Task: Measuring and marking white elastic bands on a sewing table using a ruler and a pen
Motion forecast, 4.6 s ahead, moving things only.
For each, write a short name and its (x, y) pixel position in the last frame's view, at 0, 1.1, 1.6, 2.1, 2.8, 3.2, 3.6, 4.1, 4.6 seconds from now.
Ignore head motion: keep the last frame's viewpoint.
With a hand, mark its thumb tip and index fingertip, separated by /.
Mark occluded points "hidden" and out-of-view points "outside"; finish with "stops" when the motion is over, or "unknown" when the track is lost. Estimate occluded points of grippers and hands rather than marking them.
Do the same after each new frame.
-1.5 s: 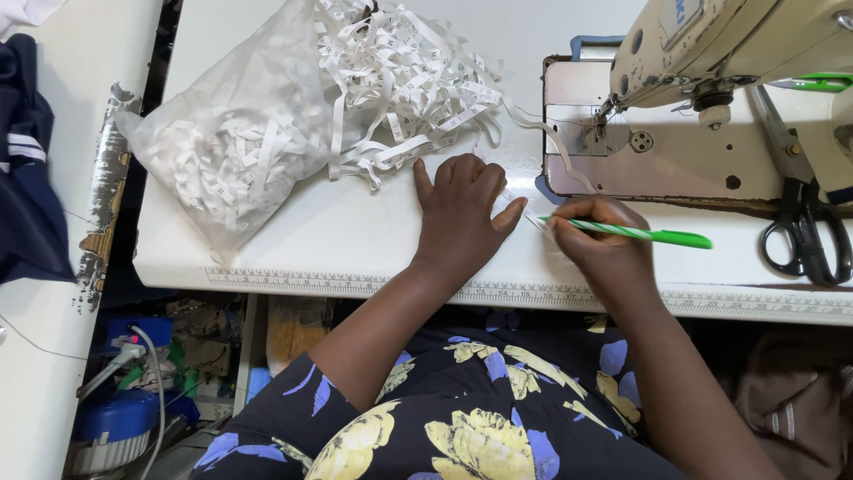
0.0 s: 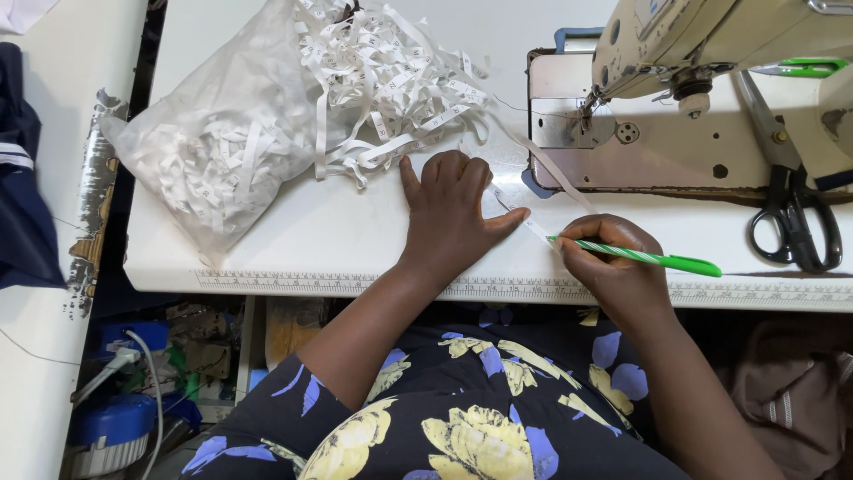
green striped pen: (636, 256) (660, 272) (657, 285) (576, 257) (580, 257) (586, 255) (616, 263) (609, 264) (651, 270)
long white elastic band: (536, 228) (544, 235) (530, 230) (490, 238) (492, 240) (498, 242) (512, 248) (512, 248) (527, 251)
left hand: (524, 212)/(483, 187) (521, 212)/(482, 188) (494, 205)/(461, 179) (483, 227)/(487, 220) (492, 231)/(477, 221) stops
right hand: (566, 244)/(568, 240) (583, 263)/(586, 258) (569, 266)/(575, 261) (511, 245)/(514, 241) (514, 247)/(519, 245) (519, 250)/(525, 248) (541, 261)/(547, 258) (536, 262)/(543, 259) (575, 268)/(576, 264)

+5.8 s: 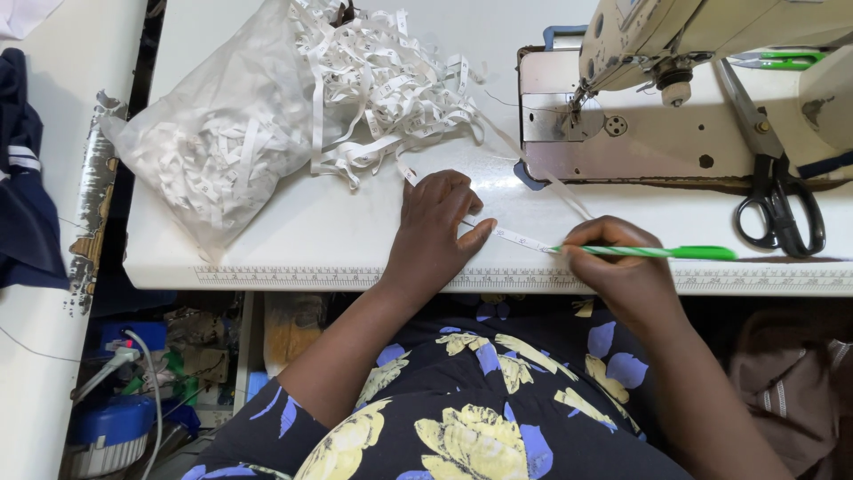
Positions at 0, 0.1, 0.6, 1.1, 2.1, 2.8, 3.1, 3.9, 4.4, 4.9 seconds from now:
green striped pen: (642, 251) (672, 250) (589, 270) (653, 290) (492, 251) (528, 193) (530, 197) (550, 201) (533, 208) (521, 210)
long white elastic band: (521, 240) (525, 241) (505, 232) (486, 217) (448, 192) (449, 206) (447, 209) (452, 215) stops
left hand: (488, 223)/(473, 215) (488, 224)/(473, 215) (443, 211)/(432, 195) (383, 183)/(369, 167) (430, 208)/(436, 182) (429, 235)/(444, 211) (429, 232)/(439, 211) (423, 230)/(433, 213) (434, 243)/(450, 217) (431, 237)/(445, 217)
right hand: (570, 251)/(573, 245) (584, 244)/(590, 239) (555, 254)/(559, 213) (594, 265)/(593, 254) (459, 246)/(453, 207) (464, 196)/(468, 194) (472, 214)/(475, 206) (489, 218)/(487, 210) (472, 220)/(477, 213) (464, 214)/(467, 209)

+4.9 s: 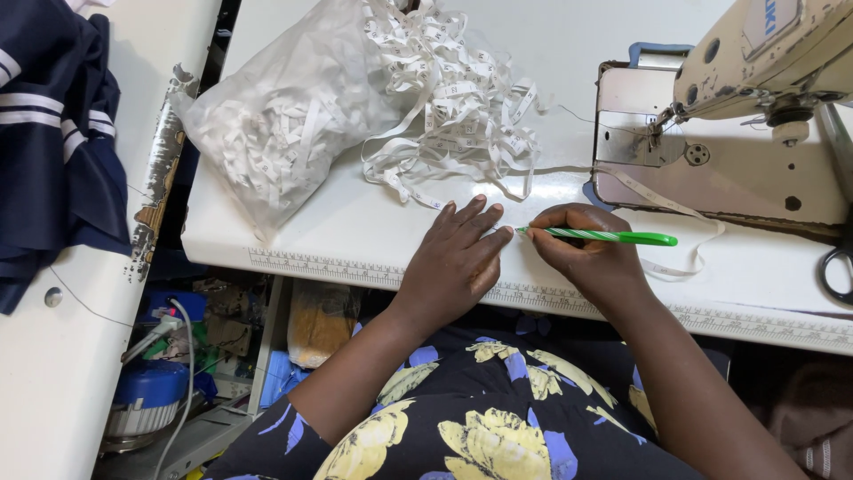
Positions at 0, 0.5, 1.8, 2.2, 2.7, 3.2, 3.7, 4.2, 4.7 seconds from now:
green striped pen: (597, 236) (595, 237) (669, 252) (661, 252) (695, 258) (685, 260) (721, 269) (719, 271) (758, 278)
long white elastic band: (518, 233) (517, 234) (544, 238) (543, 238) (554, 240) (554, 241) (568, 244) (569, 245) (584, 248)
right hand: (534, 233)/(538, 227) (532, 235)/(536, 231) (592, 251)/(592, 244) (588, 252)/(589, 245) (615, 256)/(614, 250) (610, 257)/(611, 252) (640, 264)/(641, 258) (641, 266)/(643, 260) (670, 273)/(672, 266)

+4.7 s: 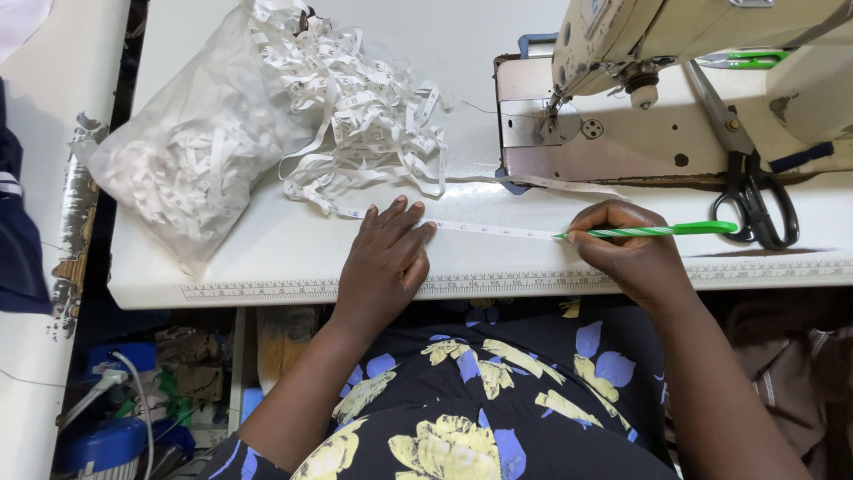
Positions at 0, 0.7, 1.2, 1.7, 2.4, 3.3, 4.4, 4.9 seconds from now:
green striped pen: (648, 231) (682, 232) (675, 239) (700, 243) (601, 269) (566, 260) (565, 221) (574, 234)
long white elastic band: (497, 229) (509, 232) (512, 231) (515, 233) (490, 247) (495, 238) (489, 244) (480, 252)
left hand: (419, 247)/(435, 230) (421, 252)/(434, 231) (422, 247)/(438, 229) (413, 246)/(429, 231) (471, 274)/(482, 232) (475, 245)/(477, 232) (473, 230)/(465, 233) (462, 226)/(451, 225)
right hand: (576, 239)/(577, 233) (605, 239)/(604, 235) (602, 247)/(603, 240) (612, 239)/(614, 231) (530, 264)/(533, 257) (526, 240)/(519, 214) (502, 232)/(502, 233) (509, 244)/(511, 238)

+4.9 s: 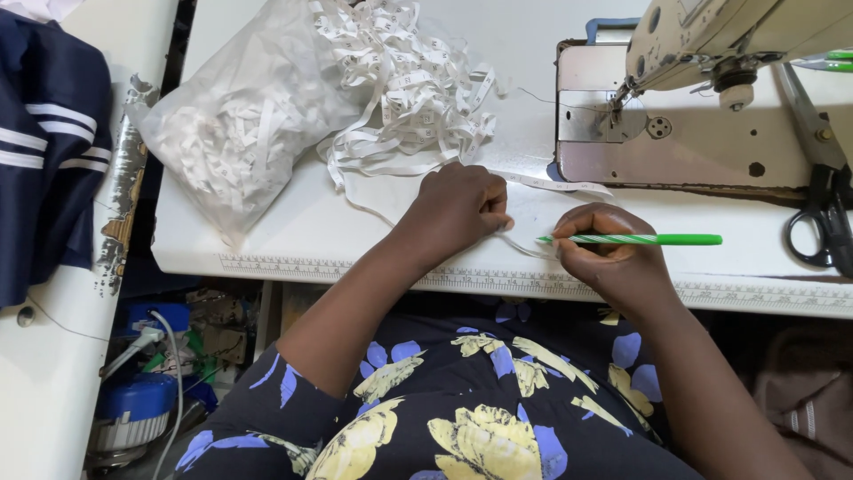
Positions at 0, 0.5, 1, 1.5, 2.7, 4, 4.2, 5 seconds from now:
green striped pen: (630, 239) (644, 236) (634, 243) (672, 241) (699, 252) (662, 242) (658, 242) (665, 236)
long white elastic band: (524, 248) (546, 244) (547, 246) (554, 246) (567, 249) (575, 239) stops
left hand: (508, 219)/(496, 218) (532, 238)/(522, 213) (534, 237)/(523, 212) (534, 239)/(523, 211) (535, 238)/(526, 212) (568, 226)/(569, 227) stops
right hand: (557, 243)/(560, 237) (567, 240)/(568, 232) (562, 252)/(565, 246) (595, 255)/(593, 246) (620, 264)/(621, 254) (589, 242)/(596, 235) (586, 240)/(589, 233) (596, 240)/(597, 234)

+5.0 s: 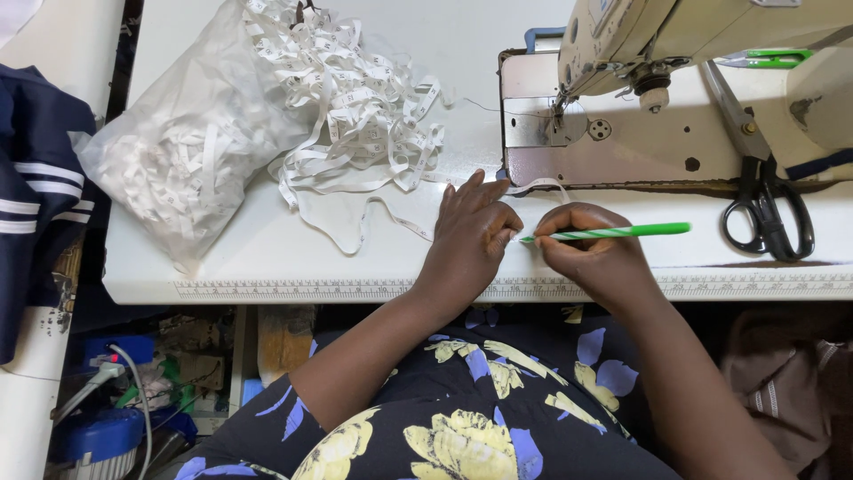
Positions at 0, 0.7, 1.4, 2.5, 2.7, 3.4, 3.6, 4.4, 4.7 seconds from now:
green striped pen: (606, 233) (647, 232) (613, 263) (501, 292) (512, 305) (512, 217) (515, 209) (537, 210) (550, 218)
long white elastic band: (521, 240) (535, 235) (486, 239) (434, 227) (453, 227) (438, 220) (434, 215) (440, 215) (447, 218)
left hand: (511, 229)/(518, 229) (511, 237)/(517, 232) (434, 218)/(432, 230) (387, 220)/(374, 216) (412, 210)/(409, 200) (414, 249)/(426, 216) (414, 243)/(422, 211) stops
right hand: (544, 241)/(545, 235) (578, 222)/(567, 215) (553, 251)/(550, 240) (472, 278)/(465, 250) (484, 290)/(484, 262) (452, 218)/(453, 214) (456, 226)/(459, 217) (476, 228)/(475, 219) (490, 229)/(488, 221)

